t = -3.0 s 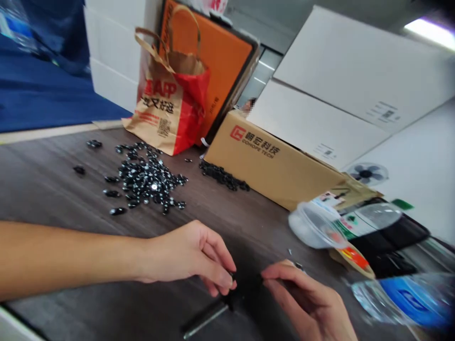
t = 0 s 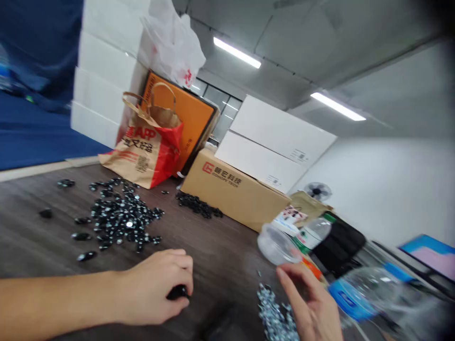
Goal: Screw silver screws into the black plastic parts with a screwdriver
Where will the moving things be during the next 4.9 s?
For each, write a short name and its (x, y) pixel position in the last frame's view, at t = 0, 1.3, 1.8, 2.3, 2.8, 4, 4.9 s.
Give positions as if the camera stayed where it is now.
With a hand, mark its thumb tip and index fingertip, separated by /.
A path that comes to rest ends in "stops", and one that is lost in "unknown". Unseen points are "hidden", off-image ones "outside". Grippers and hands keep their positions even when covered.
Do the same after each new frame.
black oval plastic part: (178, 292) hidden hidden (177, 292) (175, 299) (178, 300) (184, 299)

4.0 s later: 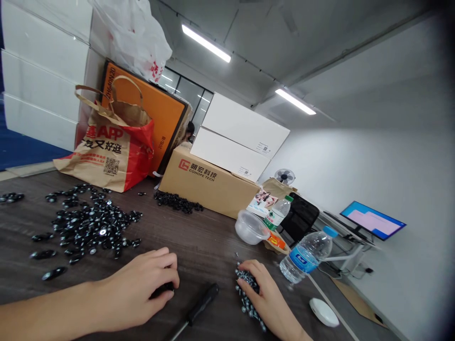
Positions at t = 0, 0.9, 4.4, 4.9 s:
handful of black plastic parts: (192, 207) (190, 205) outside outside
left hand: (168, 289)/(175, 294) (175, 294)/(177, 284) unknown
right hand: (240, 277)/(238, 272) (188, 207)/(193, 201) outside unknown

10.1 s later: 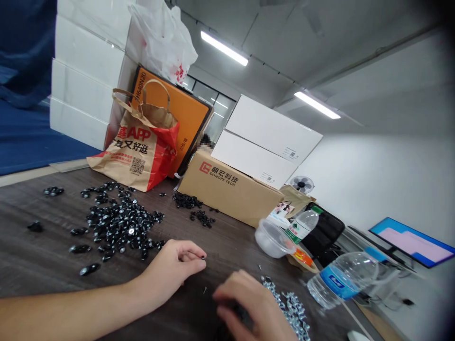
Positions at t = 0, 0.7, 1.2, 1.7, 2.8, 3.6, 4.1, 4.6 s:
black-handled screwdriver: hidden (225, 332) (225, 332) (225, 332) (225, 332) (225, 332) (225, 332) (261, 299)
black oval plastic part: (201, 258) (206, 270) (213, 292) (214, 298) (216, 301) (219, 303) (217, 287) (209, 271)
small silver screw: (205, 290) (214, 291) (221, 292) (220, 300) (220, 299) (222, 302) (219, 287) (211, 270)
left hand: (208, 263)/(207, 262) (209, 277)/(210, 273) (216, 301)/(215, 292) (217, 306)/(218, 300) (219, 309)/(222, 309) (221, 310)/(223, 323) (220, 293)/(219, 288) (213, 272)/(211, 269)
right hand: (216, 311)/(210, 307) (207, 297)/(206, 295) (218, 295)/(221, 296) (214, 306)/(218, 306) (213, 309)/(219, 306) (213, 320)/(225, 306) (229, 317)/(223, 293) (266, 308)/(267, 291)

